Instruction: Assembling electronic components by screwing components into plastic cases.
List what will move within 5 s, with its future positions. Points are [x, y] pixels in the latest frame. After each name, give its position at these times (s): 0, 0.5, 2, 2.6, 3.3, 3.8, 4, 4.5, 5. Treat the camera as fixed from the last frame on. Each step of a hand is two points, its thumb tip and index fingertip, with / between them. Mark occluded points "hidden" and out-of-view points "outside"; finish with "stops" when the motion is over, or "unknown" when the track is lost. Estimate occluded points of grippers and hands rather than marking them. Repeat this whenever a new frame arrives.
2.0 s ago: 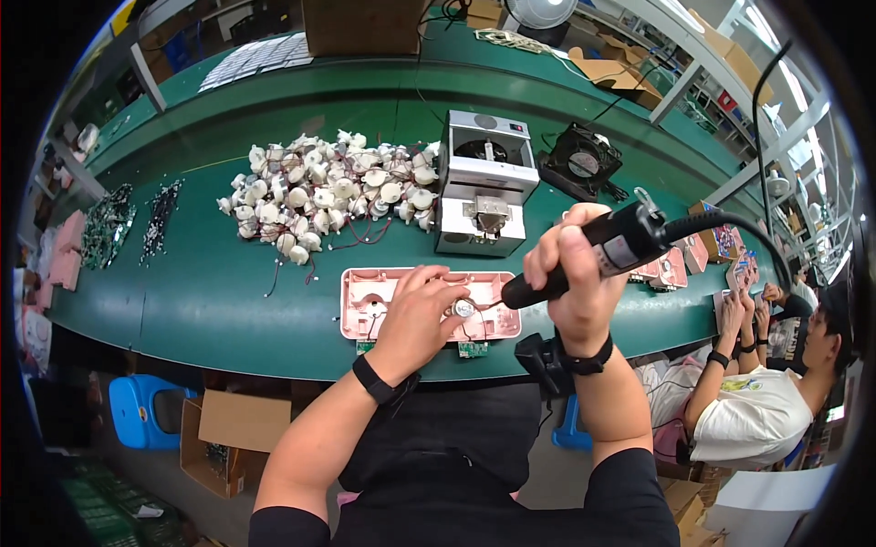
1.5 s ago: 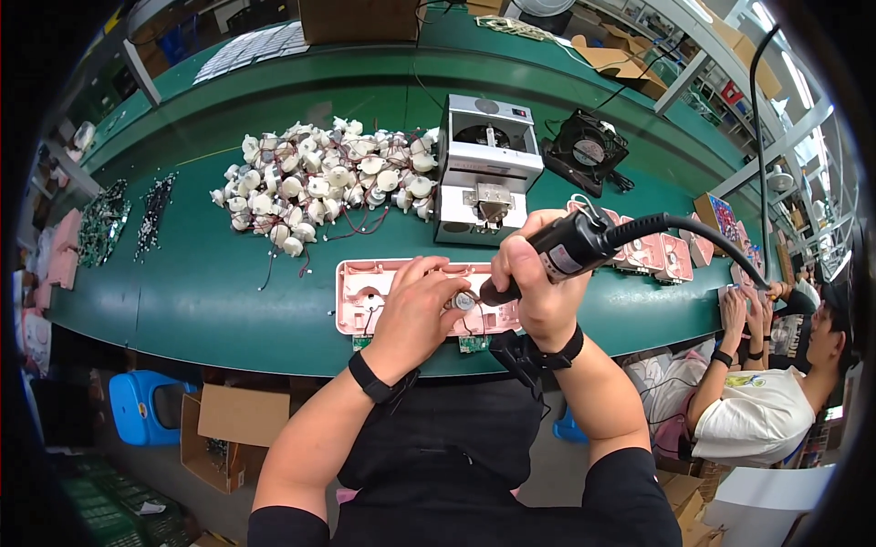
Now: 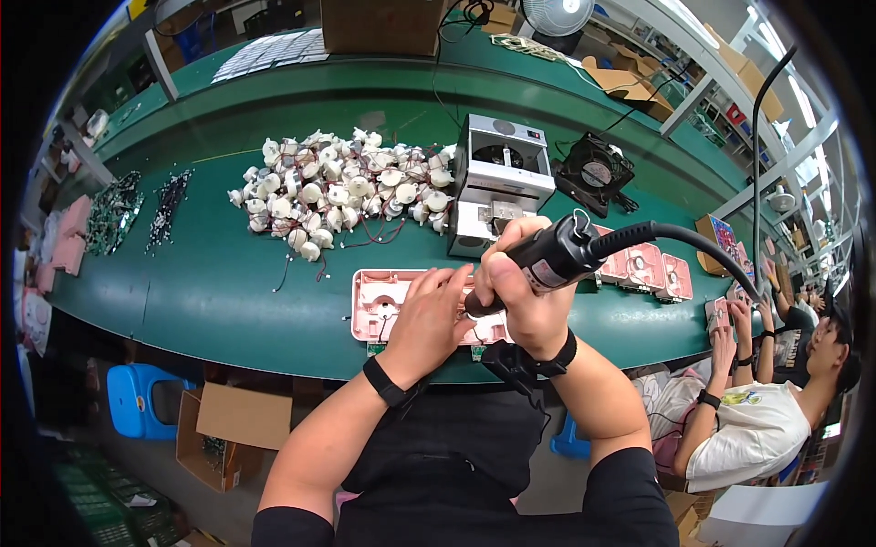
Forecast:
black electric screwdriver: [541, 263] [526, 261] [691, 379] [672, 380] [510, 370] [538, 369] [535, 366] [646, 339] [547, 295]
pink plastic case: [487, 325] [479, 327] [504, 315] stops
pink plastic case: [385, 304] [385, 304] [385, 304] [385, 304] [385, 304] [385, 304] [385, 304] [385, 304] [424, 305]
small round motor with wires: hidden hidden [297, 242] [266, 244] [408, 323] [433, 407] [423, 381] [407, 307] [408, 306]
left hand: [467, 325]/[468, 269] [468, 322]/[472, 268] [305, 255]/[295, 243] [278, 251]/[273, 234] [434, 332]/[416, 298] [435, 420]/[451, 389] [427, 407]/[437, 380] [411, 322]/[407, 297] [409, 309]/[403, 275]
right hand: [487, 262]/[505, 239] [486, 258]/[503, 240] [736, 410]/[708, 337] [688, 401]/[666, 335] [465, 428]/[457, 384] [502, 429]/[493, 387] [497, 428]/[488, 379] [613, 364]/[593, 308] [509, 303]/[510, 258]

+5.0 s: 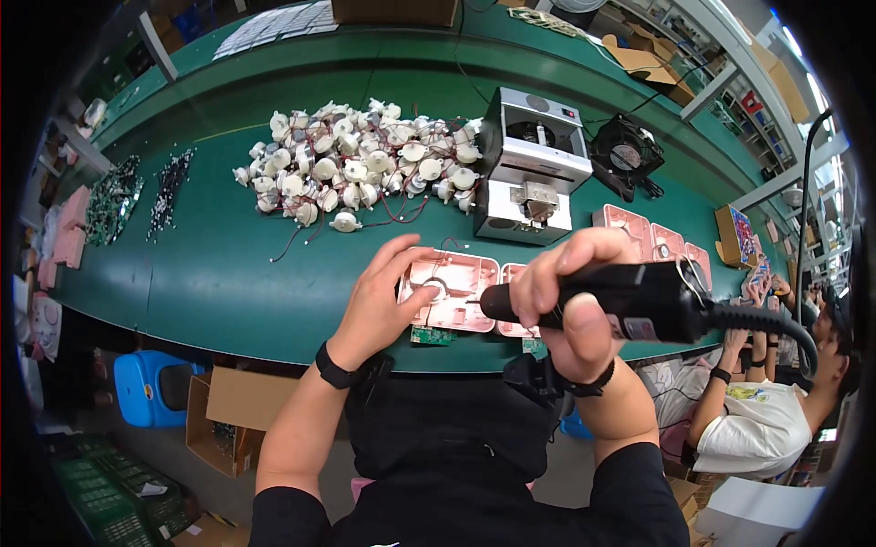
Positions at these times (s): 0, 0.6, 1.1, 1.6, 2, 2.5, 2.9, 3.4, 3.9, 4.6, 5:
black electric screwdriver: [609, 301] [532, 249] [602, 256] [649, 170] [656, 203] [630, 193] [551, 288] [521, 288] [692, 311] [627, 365] [686, 312]
pink plastic case: [516, 304] [516, 304] [516, 304] [516, 304] [516, 304] [516, 304] [516, 304] [516, 304] [516, 304] [599, 304] [667, 274]
pink plastic case: [452, 290] [437, 288] [451, 294] [485, 311] [482, 309] [477, 312] [474, 315] [460, 312] [484, 310] [552, 303] [640, 263]
small round motor with wires: [434, 290] [426, 285] [436, 295] [469, 314] [466, 312] [462, 315] [449, 316] [459, 315] [469, 314] [542, 305] [632, 263]
left hand: [435, 293]/[429, 257] [440, 292]/[428, 252] [438, 296]/[422, 254] [465, 313]/[440, 267] [470, 318]/[445, 265] [468, 319]/[443, 269] [474, 318]/[451, 266] [477, 319]/[453, 263] [458, 321]/[431, 266] [479, 343]/[469, 297] [599, 285]/[585, 252]
right hand: [574, 310]/[566, 254] [477, 248]/[492, 223] [583, 236]/[583, 214] [638, 131]/[628, 128] [647, 163]/[628, 164] [632, 146]/[613, 156] [492, 296]/[507, 256] [445, 301]/[470, 267] [694, 283]/[685, 270] [612, 346]/[613, 334] [681, 292]/[675, 298]

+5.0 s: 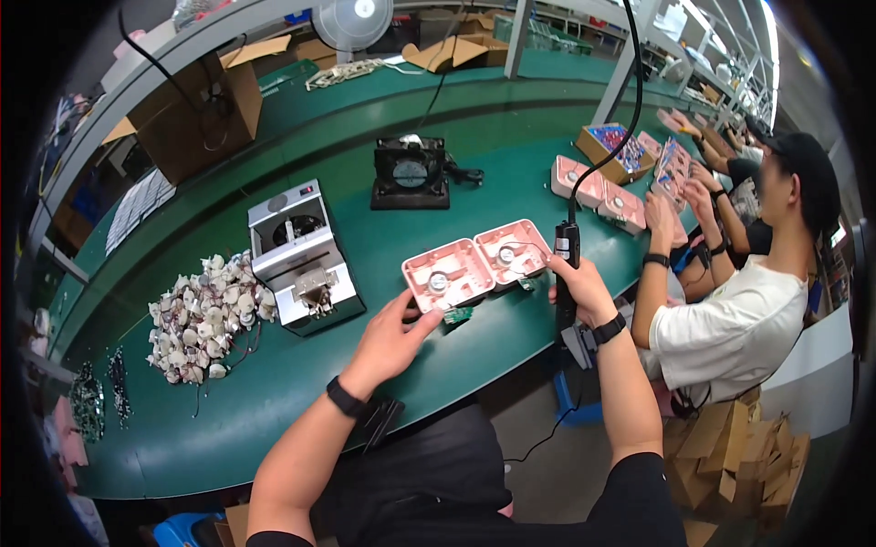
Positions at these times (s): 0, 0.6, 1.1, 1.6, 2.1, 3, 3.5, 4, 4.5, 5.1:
black electric screwdriver: [567, 273] [548, 290] [427, 267] [426, 282] [399, 303] [387, 294] [388, 294] [389, 295] [396, 297] [399, 292]
pink plastic case: [515, 253] [521, 230] stops
pink plastic case: [448, 276] [456, 251] stops
small round motor with wires: [438, 282] [448, 254] stops
left hand: [435, 315]/[415, 288] [399, 363]/[388, 333] [334, 334]/[342, 331] [344, 333]/[343, 330] [331, 351]/[328, 344] [327, 351]/[323, 344] [327, 350]/[324, 344] [324, 347]/[321, 342] [328, 347]/[326, 342] [330, 345]/[328, 340]
right hand: [544, 259]/[548, 266] [522, 270]/[520, 273] [414, 223]/[406, 238] [408, 253]/[403, 246] [380, 276]/[381, 278] [371, 274]/[377, 281] [370, 275]/[373, 278] [374, 275]/[383, 263] [381, 271]/[384, 267] [389, 260]/[389, 267]

